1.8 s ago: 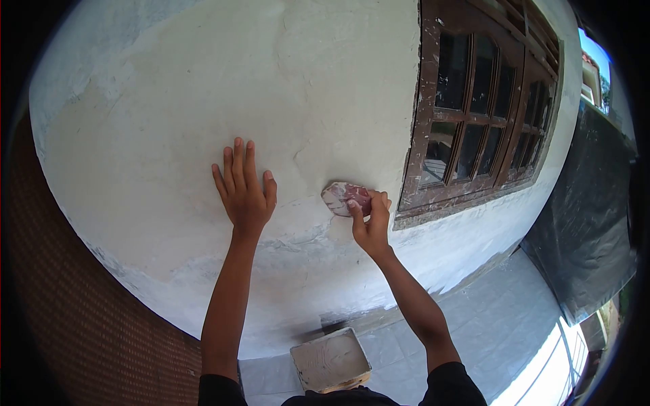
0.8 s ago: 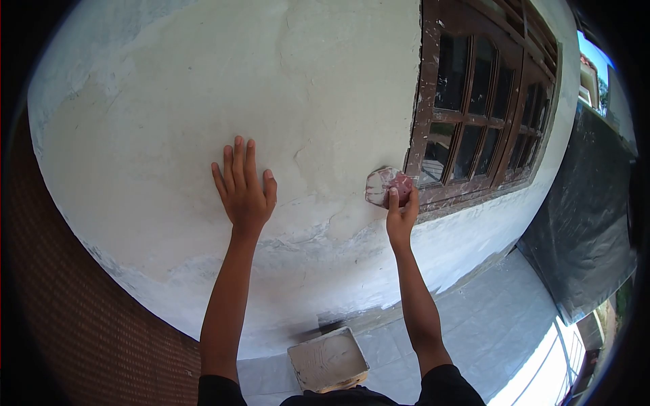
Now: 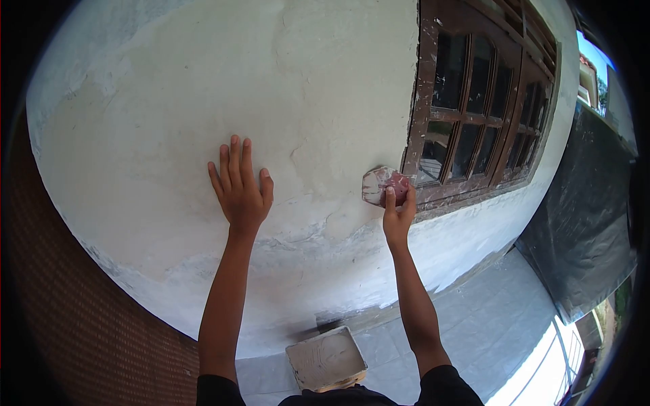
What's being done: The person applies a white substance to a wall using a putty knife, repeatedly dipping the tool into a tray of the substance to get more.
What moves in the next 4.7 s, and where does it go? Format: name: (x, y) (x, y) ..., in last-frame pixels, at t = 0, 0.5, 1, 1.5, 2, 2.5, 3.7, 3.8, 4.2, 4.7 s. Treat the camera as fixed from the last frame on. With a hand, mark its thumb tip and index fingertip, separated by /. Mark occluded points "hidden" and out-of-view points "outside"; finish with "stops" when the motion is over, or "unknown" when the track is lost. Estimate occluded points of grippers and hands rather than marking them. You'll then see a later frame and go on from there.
red and white putty scraper: (386, 187) (421, 179) (401, 185) (400, 189) (389, 190) (389, 187) (393, 185) (408, 183) (385, 189) (414, 185)
right hand: (389, 189)/(399, 180) (431, 185)/(434, 182) (396, 190)/(405, 182) (406, 191)/(411, 184) (393, 193)/(399, 185) (392, 187)/(402, 183) (398, 187)/(405, 180) (408, 186)/(413, 180) (390, 193)/(398, 181) (415, 188)/(420, 181)

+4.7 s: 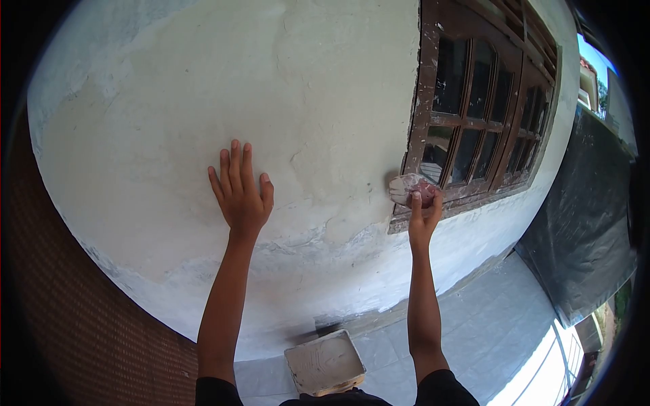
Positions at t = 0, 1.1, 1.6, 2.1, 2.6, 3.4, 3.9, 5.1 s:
red and white putty scraper: (413, 190) (383, 194) (437, 190) (412, 189) (437, 184) (432, 182) (389, 189) (430, 187)
right hand: (415, 193)/(420, 186) (388, 197)/(396, 188) (438, 192)/(444, 190) (418, 192)/(426, 183) (436, 186)/(443, 183) (435, 188)/(443, 180) (394, 193)/(404, 184) (428, 189)/(431, 186)

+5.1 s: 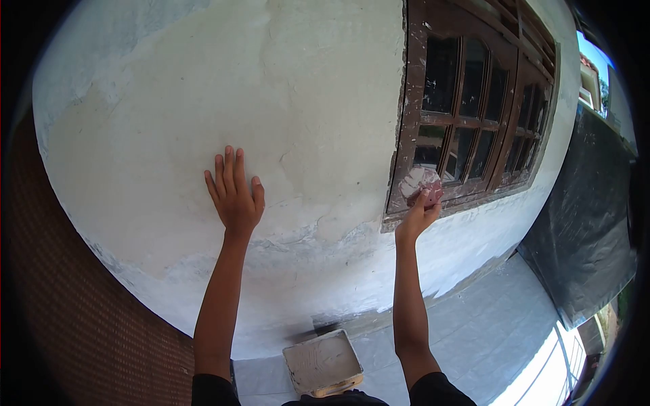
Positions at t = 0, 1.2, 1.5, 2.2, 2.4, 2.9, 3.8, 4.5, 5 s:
red and white putty scraper: (420, 186) (406, 185) (358, 255) (331, 356) (332, 365) (326, 377) (321, 377) (342, 369) (338, 353)
left hand: (252, 177)/(238, 152) (258, 240)/(251, 214) (256, 298)/(248, 279) (280, 375)/(275, 368) (292, 388)/(285, 381) (299, 391)/(291, 385) (297, 391)/(291, 385) unknown
right hand: (419, 187)/(423, 184) (411, 189)/(417, 185) (367, 258)/(367, 252) (337, 354)/(337, 350) (336, 364)/(335, 360) (331, 375)/(327, 372) (323, 373)/(321, 373) (338, 364)/(339, 364) (340, 349)/(335, 346)

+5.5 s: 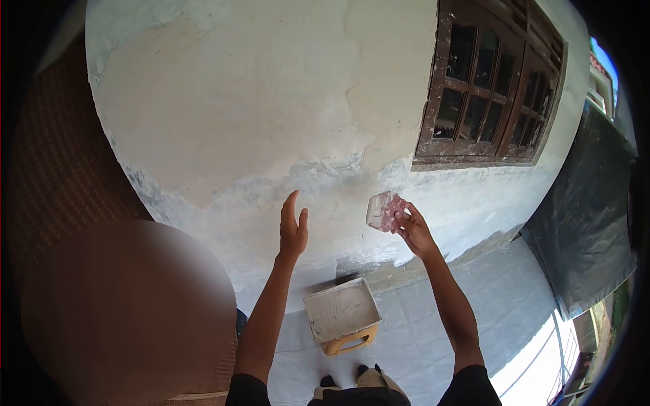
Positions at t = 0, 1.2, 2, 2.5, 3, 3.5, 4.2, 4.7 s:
red and white putty scraper: (386, 211) (391, 139) (382, 165) (440, 115) (422, 126) (404, 147) (418, 138) (383, 162)
left hand: (305, 210)/(297, 192) (334, 115)/(322, 94) stops
right hand: (396, 214)/(394, 204) (397, 153)/(392, 141) (392, 172)/(389, 165) (442, 116)/(446, 113) (427, 128)/(431, 123) (409, 150)/(414, 141) (416, 141)/(420, 137) (391, 164)/(394, 156)

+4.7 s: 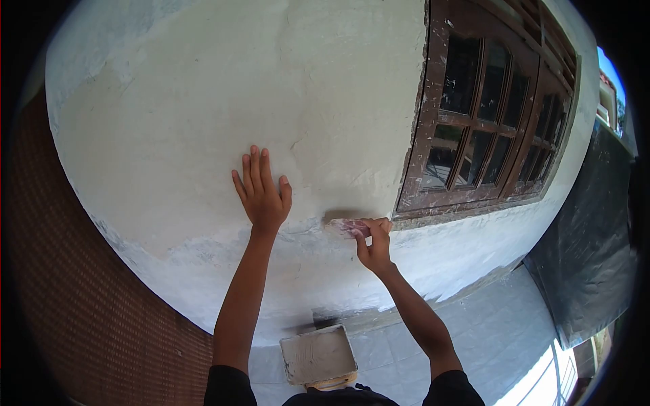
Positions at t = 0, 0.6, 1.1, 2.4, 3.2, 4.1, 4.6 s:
red and white putty scraper: (349, 227) (403, 203) (366, 210) (356, 215) (394, 201) (372, 211) (357, 223)
right hand: (359, 229)/(363, 220) (402, 208)/(409, 203) (373, 215)/(381, 204) (367, 218)/(371, 208) (401, 205)/(408, 196) (379, 215)/(384, 206) (377, 222)/(382, 211)

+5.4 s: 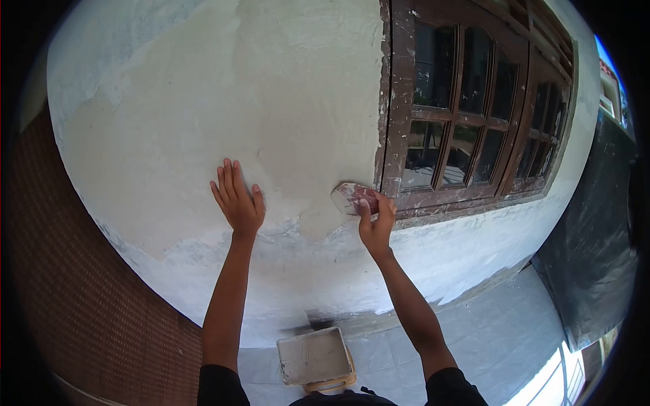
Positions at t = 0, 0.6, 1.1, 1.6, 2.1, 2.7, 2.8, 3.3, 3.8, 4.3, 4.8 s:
red and white putty scraper: (355, 199) (359, 189) (343, 196) (316, 236) (303, 299) (320, 355) (319, 361) (319, 368) (317, 372) (316, 371) (326, 371)
left hand: (253, 185)/(235, 162) (257, 192)/(237, 170) (257, 196)/(240, 174) (254, 243)/(247, 218) (250, 304)/(242, 285) (270, 377)/(266, 369) (275, 381)/(270, 374) (286, 388)/(279, 381) (287, 385)/(280, 378) (288, 386)/(281, 379) (288, 397)/(281, 391)
right hand: (365, 203)/(372, 192) (374, 192)/(382, 184) (357, 196)/(366, 184) (322, 237)/(325, 227) (309, 297)/(310, 291) (324, 353)/(324, 348) (325, 358)/(323, 352) (324, 368)/(321, 365) (320, 369)/(317, 368) (319, 369)/(314, 367) (323, 367)/(319, 365)

